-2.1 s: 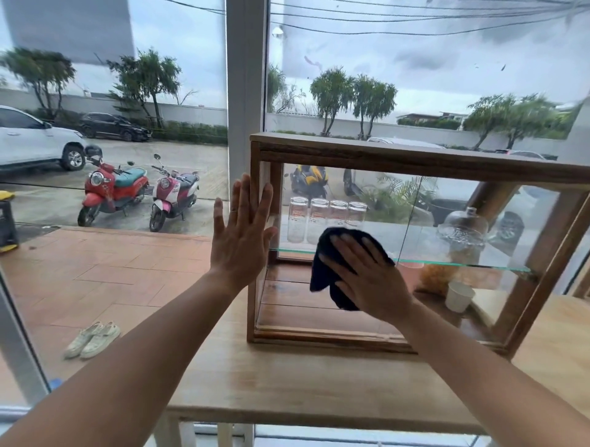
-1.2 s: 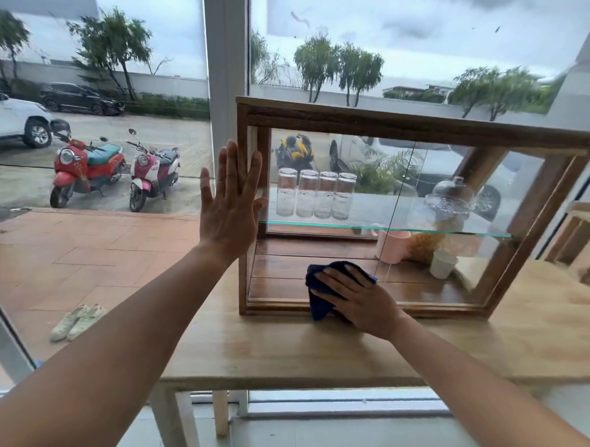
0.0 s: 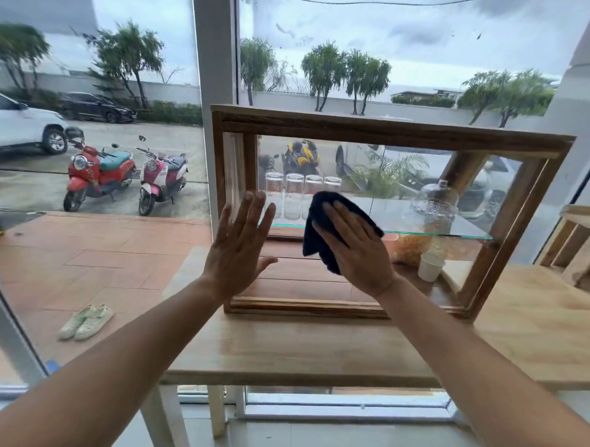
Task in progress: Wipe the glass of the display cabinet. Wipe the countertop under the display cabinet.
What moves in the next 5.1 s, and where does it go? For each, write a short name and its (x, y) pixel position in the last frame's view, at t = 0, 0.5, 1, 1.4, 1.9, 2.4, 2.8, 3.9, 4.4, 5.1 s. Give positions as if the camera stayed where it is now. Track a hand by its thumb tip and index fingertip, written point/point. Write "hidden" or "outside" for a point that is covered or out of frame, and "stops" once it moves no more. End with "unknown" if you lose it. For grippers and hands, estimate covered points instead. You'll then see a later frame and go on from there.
dark blue rag: (336, 229) (309, 286) (325, 316) (268, 316) (346, 319) (459, 331) (391, 328) (240, 330) (308, 338) (334, 339)
left hand: (275, 257)/(268, 201) (264, 264)/(261, 216) (265, 264)/(262, 217) (264, 264)/(263, 216) (261, 266)/(263, 218) (298, 335)/(303, 299) (300, 338)/(301, 305) (186, 327)/(188, 306) (187, 331)/(188, 307) (234, 341)/(233, 316)
right hand: (330, 239)/(319, 216) (308, 296)/(292, 279) (322, 326)/(309, 311) (263, 327)/(249, 305) (340, 332)/(334, 310) (465, 321)/(471, 310) (377, 319)/(390, 306) (221, 335)/(236, 317) (285, 326)/(312, 321) (308, 335)/(330, 320)

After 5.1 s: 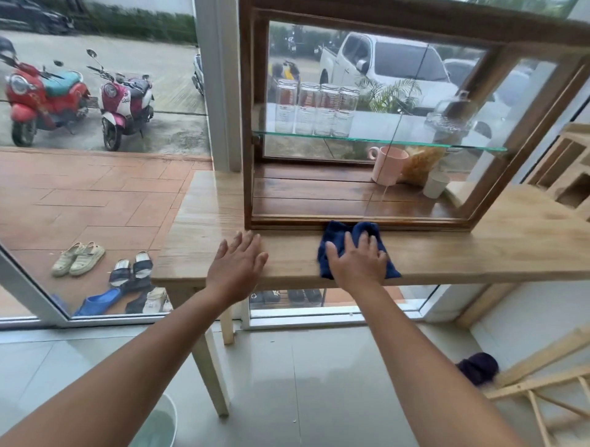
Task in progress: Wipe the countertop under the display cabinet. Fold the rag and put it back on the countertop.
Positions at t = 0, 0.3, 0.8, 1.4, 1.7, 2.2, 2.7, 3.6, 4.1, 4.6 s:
dark blue rag: (354, 247) (351, 264) (424, 252) (482, 252) (467, 269) (411, 249) (404, 280) (553, 254) (519, 240) (532, 236)
left hand: (263, 251)/(257, 231) (315, 255)/(298, 235) (365, 249)/(353, 231) (363, 249)/(352, 231) (365, 248)/(352, 231) (321, 254)/(307, 236) (326, 249)/(323, 232) (537, 233)/(531, 236) (500, 218)/(507, 207) (543, 232)/(524, 225)
right hand: (331, 244)/(348, 232) (348, 271)/(337, 251) (410, 250)/(410, 235) (466, 245)/(474, 236) (470, 272)/(449, 253) (393, 247)/(406, 234) (408, 288)/(393, 270) (585, 250)/(570, 243) (544, 225)/(535, 214) (554, 237)/(547, 231)

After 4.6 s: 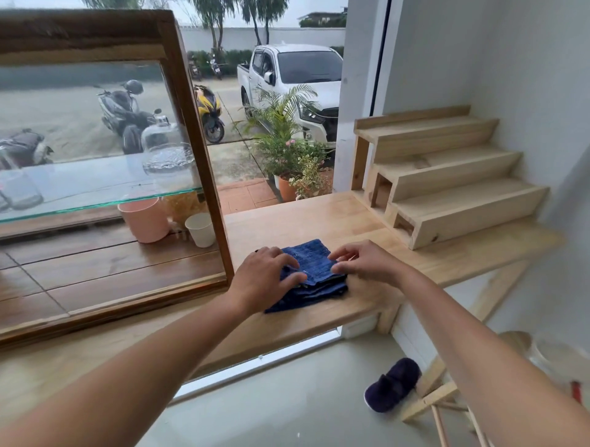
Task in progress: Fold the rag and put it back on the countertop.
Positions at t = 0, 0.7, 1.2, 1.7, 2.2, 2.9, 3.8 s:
dark blue rag: (308, 274) (306, 276) (296, 274) (297, 275) (294, 275) stops
left hand: (304, 272)/(297, 262) (274, 265)/(288, 261) (278, 294)/(282, 293) (287, 263)/(280, 250) (288, 273)/(275, 252) (147, 360)/(150, 321) outside
right hand: (332, 269)/(329, 261) (338, 258)/(331, 256) (333, 287)/(333, 285) (299, 251)/(298, 238) (305, 262)/(307, 242) (200, 339)/(209, 313) (70, 377)/(103, 337)

